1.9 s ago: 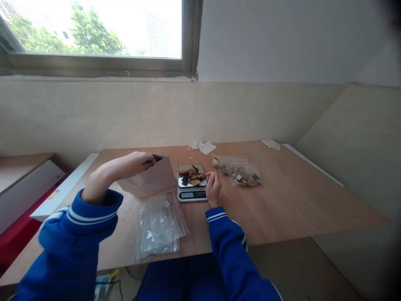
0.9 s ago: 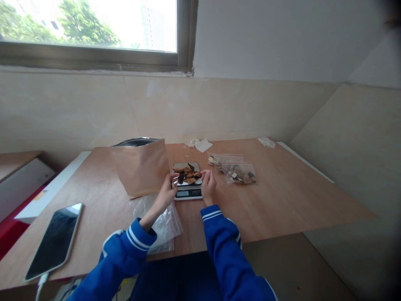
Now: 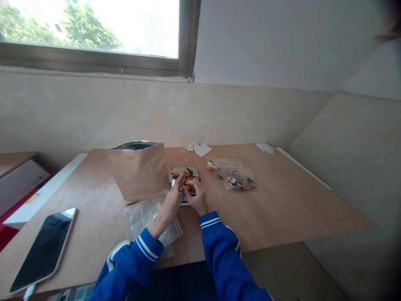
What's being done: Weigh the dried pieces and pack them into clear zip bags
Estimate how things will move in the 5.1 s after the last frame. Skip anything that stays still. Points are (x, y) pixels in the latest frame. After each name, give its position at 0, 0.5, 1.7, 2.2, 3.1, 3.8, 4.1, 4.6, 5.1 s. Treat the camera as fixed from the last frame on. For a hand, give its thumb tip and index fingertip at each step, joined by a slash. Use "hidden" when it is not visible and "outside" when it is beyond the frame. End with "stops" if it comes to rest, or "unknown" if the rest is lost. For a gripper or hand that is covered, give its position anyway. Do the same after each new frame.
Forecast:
clear zip bag: (154, 217) (154, 217) (149, 226) (143, 213) (154, 208) (151, 203) stops
handful of dried peel pieces: (190, 184) (190, 184) (190, 184) (190, 184) (192, 181) (197, 183) (204, 183) (189, 185) (184, 188)
left hand: (184, 192)/(183, 175) (169, 188)/(174, 180) (172, 211)/(166, 213) (160, 200)/(158, 209) (161, 187)/(161, 197) (165, 190)/(164, 202) stops
right hand: (185, 187)/(184, 185) (201, 172)/(201, 174) (208, 176)/(203, 177) (199, 198)/(194, 197) (190, 180)/(196, 175) (194, 182)/(200, 180) (201, 181)/(204, 181) (185, 182)/(184, 179) (178, 189)/(176, 188)

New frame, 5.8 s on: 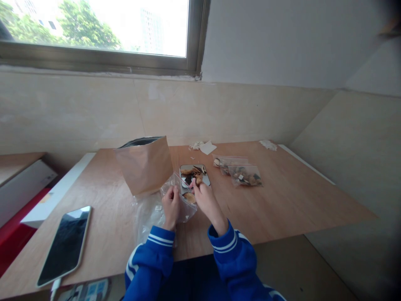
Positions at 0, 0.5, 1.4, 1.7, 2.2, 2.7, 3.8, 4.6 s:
clear zip bag: (180, 199) (179, 199) (173, 196) (174, 196) (176, 196) (178, 198) (178, 197) hidden
handful of dried peel pieces: (197, 181) (190, 188) (174, 191) (174, 190) (176, 190) hidden hidden hidden
handful of dried peel pieces: (192, 171) (192, 171) (192, 173) (193, 176) (199, 174) (180, 182) (179, 179) hidden
left hand: (177, 187)/(177, 197) (174, 186)/(175, 199) (164, 187)/(167, 198) (166, 186)/(168, 198) (168, 185)/(170, 197) (171, 186)/(174, 197) (171, 186)/(173, 196) unknown
right hand: (192, 180)/(188, 188) (191, 195)/(192, 203) (185, 179)/(192, 167) (189, 179)/(191, 173) (193, 168)/(194, 171) (174, 174)/(177, 177) (178, 168)/(180, 170) (168, 184)/(162, 186)

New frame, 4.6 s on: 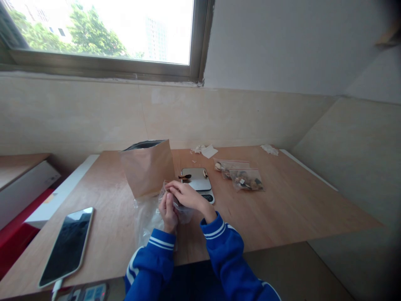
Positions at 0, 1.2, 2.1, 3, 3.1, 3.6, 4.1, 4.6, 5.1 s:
clear zip bag: hidden (178, 200) (178, 199) (183, 194) (186, 195) (190, 203) (196, 203) stops
handful of dried peel pieces: hidden (178, 197) (178, 196) (184, 199) (187, 199) (190, 205) (196, 207) stops
right hand: (170, 187)/(164, 188) (202, 174)/(199, 170) (189, 178)/(183, 175) (189, 200)/(187, 197) (193, 199)/(189, 194) (206, 194)/(196, 192) (209, 189)/(201, 185) (215, 189)/(211, 195) (216, 190)/(213, 191)

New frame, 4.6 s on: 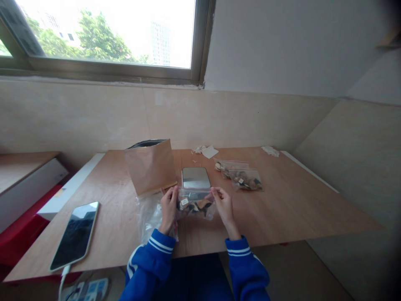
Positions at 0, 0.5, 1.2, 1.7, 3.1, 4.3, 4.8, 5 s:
left hand: (178, 187)/(180, 196) (180, 191)/(183, 192) (178, 192)/(178, 193) (179, 193)/(178, 195) (184, 196)/(184, 195) (189, 198)/(189, 197) (192, 198)/(192, 198) (198, 200)/(197, 200)
right hand: (213, 187)/(210, 193) (214, 188)/(212, 190) (214, 192)/(213, 192) (216, 192)/(215, 191) (210, 193)/(209, 192) (207, 195)/(206, 194) (210, 195)/(209, 194) (207, 197)/(205, 191)

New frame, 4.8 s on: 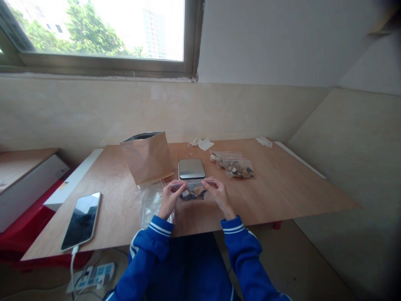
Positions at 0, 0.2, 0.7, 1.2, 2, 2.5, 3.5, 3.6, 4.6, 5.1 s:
brown kraft paper pouch: (147, 158) (147, 158) (147, 158) (147, 158) (147, 158) (147, 158) (152, 160) (152, 161) (159, 174) (157, 171)
clear zip bag: (192, 191) (193, 189) (191, 188) (187, 187) (185, 189) (203, 184) (234, 171) stops
handful of dried peel pieces: (192, 194) (193, 192) (191, 192) (187, 191) (185, 192) (207, 188) (230, 178) (232, 175) stops
left hand: (187, 185)/(187, 185) (191, 186)/(192, 186) (188, 182)/(188, 182) (182, 180)/(183, 182) (168, 177)/(173, 182) (182, 180)/(189, 184) (138, 141)/(137, 140) (138, 145)/(137, 143) (157, 187)/(156, 188) (151, 180)/(149, 181)
right hand: (204, 182)/(203, 181) (200, 183)/(199, 179) (193, 181)/(193, 184) (189, 181)/(189, 184) (199, 181)/(197, 184) (223, 170)/(220, 173) (228, 161)/(234, 156) (220, 159)/(222, 152) unknown

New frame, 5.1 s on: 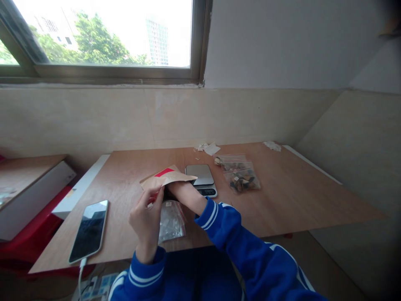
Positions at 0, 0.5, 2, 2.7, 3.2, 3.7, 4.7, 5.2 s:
single dried peel piece: hidden hidden (219, 214) (219, 214) (219, 214) (218, 211) (202, 175) (202, 175)
left hand: (161, 189)/(159, 190) (160, 188)/(158, 188) (157, 170)/(155, 173) (158, 170)/(155, 173) (159, 171)/(156, 173) (158, 172)/(155, 174) (163, 187)/(162, 195) (167, 196)/(164, 208)

